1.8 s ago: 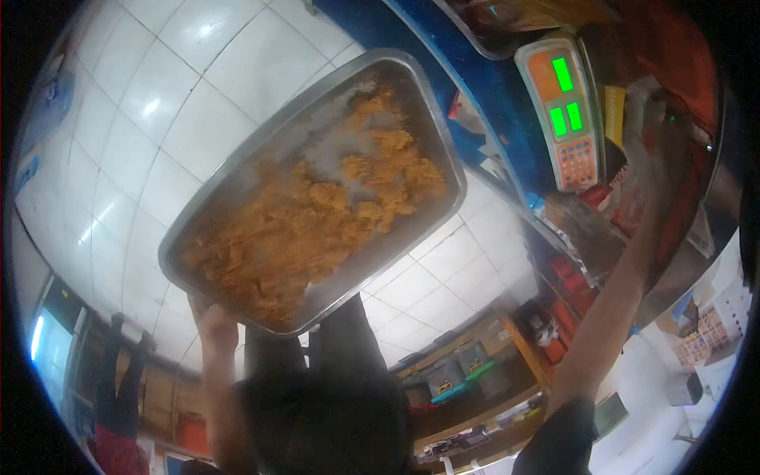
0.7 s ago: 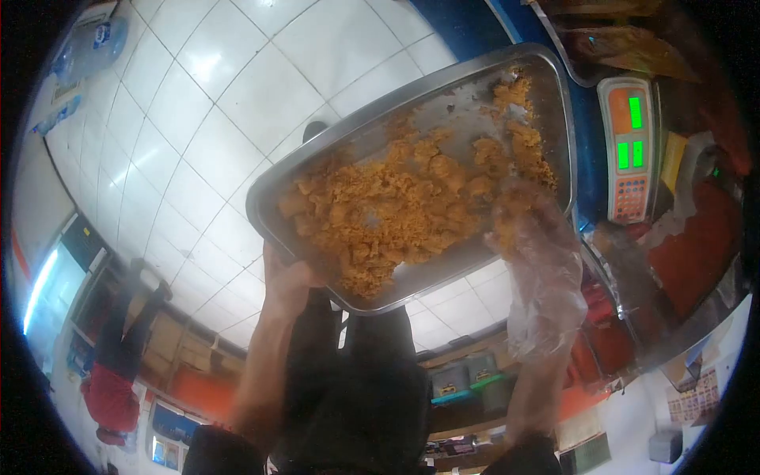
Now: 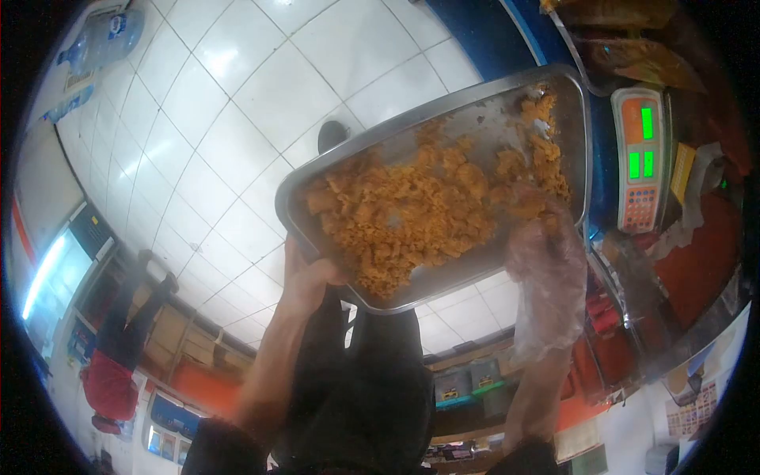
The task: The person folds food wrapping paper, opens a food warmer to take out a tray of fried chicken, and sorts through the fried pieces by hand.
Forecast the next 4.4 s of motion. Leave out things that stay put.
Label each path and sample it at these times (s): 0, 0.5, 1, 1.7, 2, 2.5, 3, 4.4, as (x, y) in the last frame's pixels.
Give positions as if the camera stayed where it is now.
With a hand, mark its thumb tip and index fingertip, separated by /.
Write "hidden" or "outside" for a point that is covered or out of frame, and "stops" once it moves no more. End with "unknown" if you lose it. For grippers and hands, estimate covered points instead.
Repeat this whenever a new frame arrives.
steel tray partly filled with fried chicken: (437, 196) (439, 193) (436, 196) (439, 192) (439, 192) (441, 202) (459, 190) (383, 186)
handful of fried chicken pieces: (531, 208) (690, 225) hidden hidden hidden hidden hidden hidden
left hand: (338, 269)/(328, 207) (333, 268)/(317, 208) (332, 274)/(319, 213) (335, 270)/(318, 207) (336, 270)/(321, 207) (346, 270)/(337, 209) (353, 277)/(347, 210) (285, 275)/(269, 220)
right hand: (525, 230)/(527, 193) (681, 235)/(676, 222) (713, 223)/(724, 222) (620, 268)/(650, 251) (588, 265)/(618, 243) (519, 263)/(549, 229) (364, 263)/(355, 216) (711, 198)/(716, 194)

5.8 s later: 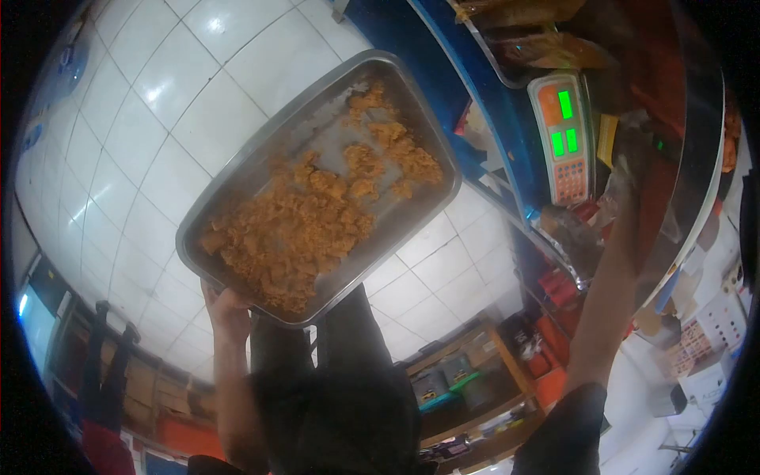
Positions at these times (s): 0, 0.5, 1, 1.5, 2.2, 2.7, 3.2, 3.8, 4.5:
steel tray partly filled with fried chicken: (321, 194) (318, 187) (194, 230) hidden hidden hidden hidden hidden hidden
left hand: (243, 289)/(220, 241) (235, 282)/(215, 235) (135, 370)/(121, 300) unknown
right hand: (637, 122)/(642, 118) (608, 172)/(609, 155) unknown

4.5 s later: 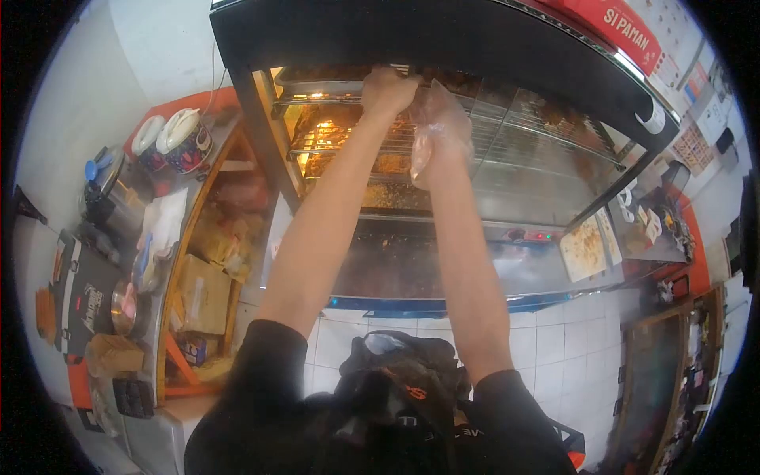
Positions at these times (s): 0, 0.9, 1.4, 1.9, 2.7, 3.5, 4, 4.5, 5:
steel tray full of fried chicken: hidden (320, 77) (370, 138) (423, 290) (535, 369) (552, 392) (554, 353) (542, 338) (541, 333)
left hand: (415, 75)/(405, 79) (334, 59)/(339, 65) (296, 122)/(314, 119) (358, 293)/(372, 280) (497, 397)/(487, 391) (529, 428)/(528, 420) (538, 381)/(534, 377) (527, 359)/(525, 359) (528, 352)/(525, 351)
right hand: (437, 84)/(434, 87) (357, 68)/(361, 78) (352, 219)/(347, 223) (484, 352)/(481, 342) (577, 338)/(570, 334) (574, 359)/(578, 354) (573, 325)/(573, 322) (563, 317)/(564, 313) (551, 330)/(549, 324)

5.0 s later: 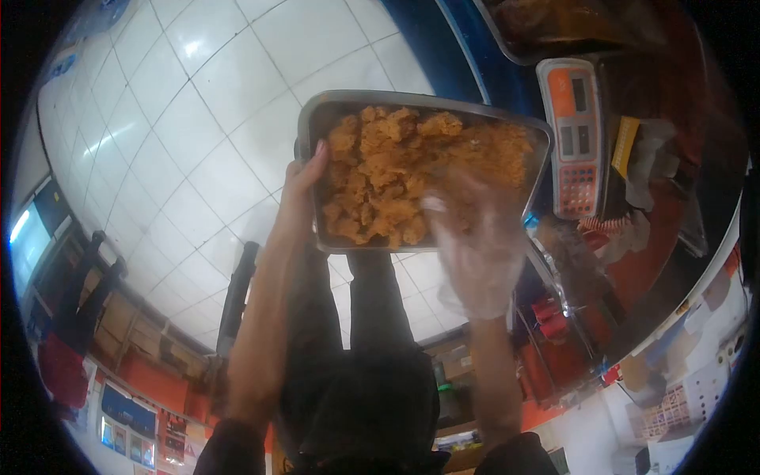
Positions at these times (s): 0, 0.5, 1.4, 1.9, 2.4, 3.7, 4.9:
steel tray full of fried chicken: (418, 173) (410, 175) (398, 171) (397, 169) (396, 169) (385, 183) (393, 183)
handful of fried chicken pieces: hidden hidden (458, 215) (419, 219) (594, 213) hidden hidden
left hand: (321, 144)/(338, 145) (302, 148)/(323, 153) (286, 149)/(314, 148) (286, 148)/(310, 148) (276, 154)/(296, 150) (268, 167)/(294, 166) (291, 162)/(310, 162)
right hand: (442, 201)/(467, 176) (473, 185)/(477, 166) (474, 196)/(488, 172) (396, 227)/(408, 208) (603, 223)/(603, 205) (667, 162)/(675, 156) (412, 174)/(421, 157)

